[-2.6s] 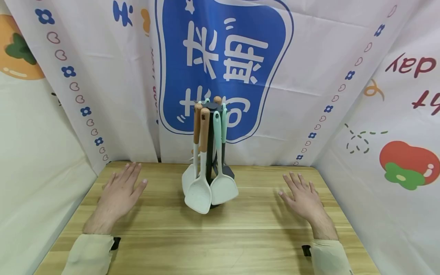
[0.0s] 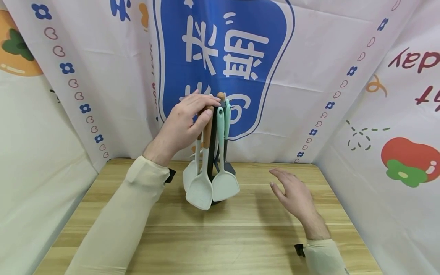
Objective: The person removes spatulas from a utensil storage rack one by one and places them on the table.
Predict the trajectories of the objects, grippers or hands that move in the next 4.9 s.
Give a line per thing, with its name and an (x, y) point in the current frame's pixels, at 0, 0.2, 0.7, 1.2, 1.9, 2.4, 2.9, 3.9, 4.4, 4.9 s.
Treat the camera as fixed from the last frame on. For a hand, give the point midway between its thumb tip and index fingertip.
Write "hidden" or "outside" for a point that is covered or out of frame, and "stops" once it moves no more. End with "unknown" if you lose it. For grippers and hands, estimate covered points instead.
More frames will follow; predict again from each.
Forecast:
white spatula with mint handle: (222, 160) (222, 160) (222, 160) (222, 160) (222, 160) (222, 159) (223, 160) (223, 161) (231, 161) (240, 166)
right hand: (264, 177) (263, 177) (254, 174) (239, 166) (219, 164) (215, 162) (217, 163) (218, 165) (226, 166) (234, 170)

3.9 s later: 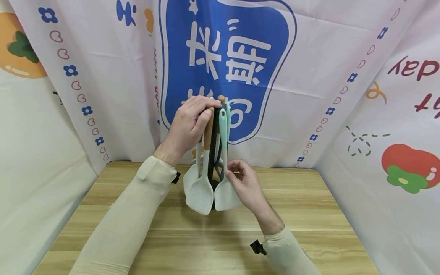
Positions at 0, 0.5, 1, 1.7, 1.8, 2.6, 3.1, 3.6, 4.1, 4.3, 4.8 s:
white spatula with mint handle: (225, 164) (233, 165) (242, 170) (244, 179) (244, 181) (239, 193) (237, 195) (236, 196) stops
right hand: (220, 169) (227, 170) (235, 174) (239, 181) (238, 182) (234, 195) (232, 197) (231, 197) (232, 198) (232, 199) (234, 192)

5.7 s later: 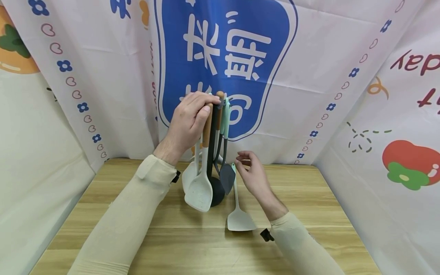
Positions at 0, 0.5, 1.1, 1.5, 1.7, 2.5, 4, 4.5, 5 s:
dark gray spatula with mint handle: (225, 149) (225, 149) (225, 148) (228, 148) (231, 148) (244, 151) (271, 168) (269, 178) (265, 187)
right hand: (231, 157) (220, 151) (219, 149) (222, 149) (225, 148) (237, 151) (264, 165) (262, 173) (257, 181)

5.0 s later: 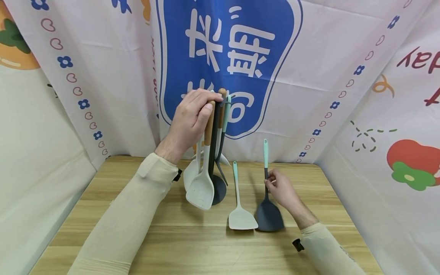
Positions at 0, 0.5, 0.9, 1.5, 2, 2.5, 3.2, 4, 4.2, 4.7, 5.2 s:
dark gray spatula with mint handle: (267, 186) (264, 192) (263, 195) (261, 196) stops
right hand: (259, 180) (256, 185) (254, 187) (253, 189) (253, 190) (251, 184) (243, 169) (228, 155) (224, 151) (216, 144) (215, 144)

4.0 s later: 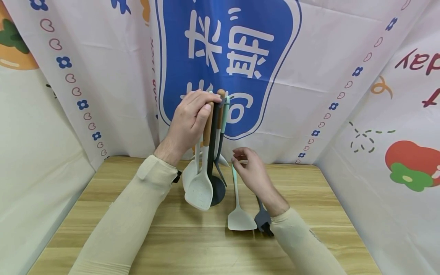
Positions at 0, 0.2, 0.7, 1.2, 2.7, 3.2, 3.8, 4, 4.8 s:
dark gray spatula with mint handle: (221, 143) (221, 143) (221, 143) (221, 142) (233, 143) (243, 143) (254, 148) (258, 150) (277, 159)
right hand: (227, 155) (223, 151) (215, 145) (214, 145) (227, 144) (236, 143) (248, 148) (252, 150) (270, 158)

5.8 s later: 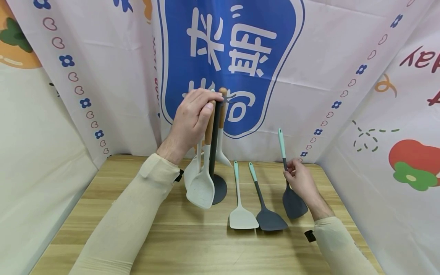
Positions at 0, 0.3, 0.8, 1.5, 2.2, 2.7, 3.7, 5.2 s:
dark gray spatula with mint handle: (287, 174) (287, 179) (288, 187) (286, 195) (283, 196) (283, 195) stops
right hand: (279, 170) (280, 174) (280, 182) (278, 189) (276, 190) (274, 192) (261, 168) (223, 145)

